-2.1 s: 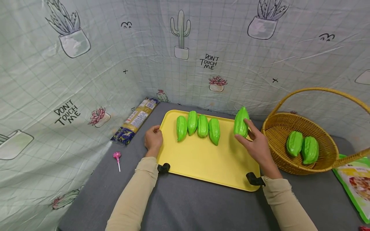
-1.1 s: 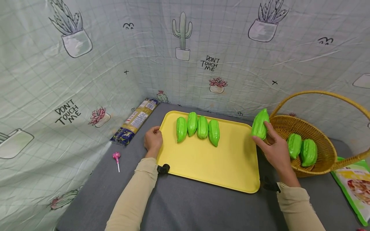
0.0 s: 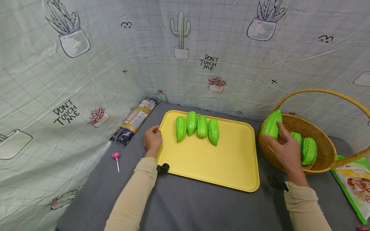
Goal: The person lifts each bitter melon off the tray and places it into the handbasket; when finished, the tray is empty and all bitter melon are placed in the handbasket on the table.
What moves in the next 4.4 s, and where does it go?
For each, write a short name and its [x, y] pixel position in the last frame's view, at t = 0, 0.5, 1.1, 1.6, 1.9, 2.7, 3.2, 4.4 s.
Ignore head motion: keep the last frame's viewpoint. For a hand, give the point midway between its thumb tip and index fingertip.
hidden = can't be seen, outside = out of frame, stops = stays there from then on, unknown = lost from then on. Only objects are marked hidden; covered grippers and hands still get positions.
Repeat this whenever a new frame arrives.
green bitter melon: [272, 124] [277, 128] [282, 132] [283, 135] [283, 136] [279, 140] stops
right hand: [273, 128] [278, 130] [282, 133] [284, 134] [284, 134] [283, 137] [284, 136] [274, 125]

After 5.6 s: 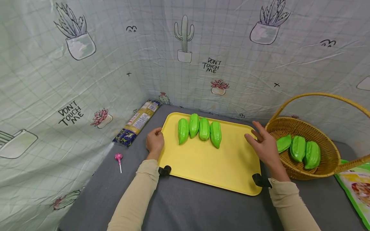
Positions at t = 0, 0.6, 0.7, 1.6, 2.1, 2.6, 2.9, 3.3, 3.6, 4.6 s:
right hand: [248, 128] [239, 128] [237, 128] [223, 130] [218, 132] [216, 132] [214, 133] [212, 134] [212, 135] [217, 132]

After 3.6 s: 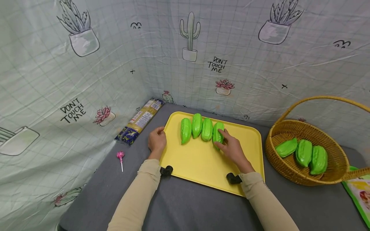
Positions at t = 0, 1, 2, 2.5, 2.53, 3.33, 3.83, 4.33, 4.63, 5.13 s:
green bitter melon: [218, 135] [222, 132] [236, 131] [243, 129] [244, 129] [260, 129] [268, 129] [277, 131] [282, 132] [284, 133]
right hand: [216, 136] [221, 133] [233, 133] [241, 131] [242, 131] [258, 131] [267, 131] [276, 132] [281, 132] [282, 132]

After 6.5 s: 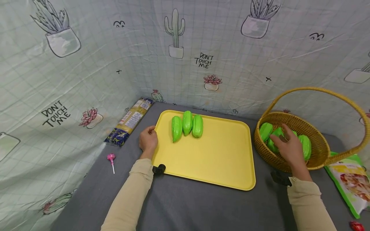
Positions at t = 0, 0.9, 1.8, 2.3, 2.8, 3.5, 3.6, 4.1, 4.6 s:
right hand: [277, 128] [261, 121] [236, 121] [225, 120] [215, 122] [208, 123] [206, 123] [202, 123] [199, 122]

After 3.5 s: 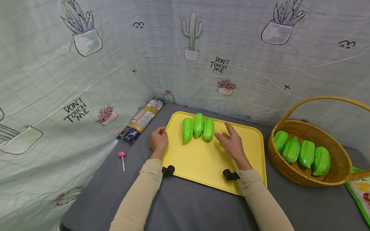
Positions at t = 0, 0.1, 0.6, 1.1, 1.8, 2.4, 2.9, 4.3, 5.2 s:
green bitter melon: [208, 129] [208, 129] [208, 129] [208, 129] [208, 129] [210, 129] [215, 124] [230, 122] [255, 127]
right hand: [220, 127] [218, 126] [214, 127] [211, 125] [206, 127] [209, 127] [215, 123] [232, 122] [256, 127]

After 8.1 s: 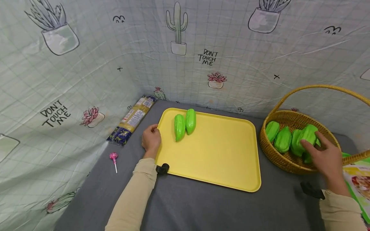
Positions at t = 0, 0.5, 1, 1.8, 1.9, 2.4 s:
right hand: [310, 136] [311, 138] [311, 137] [314, 134] [314, 132] [301, 123]

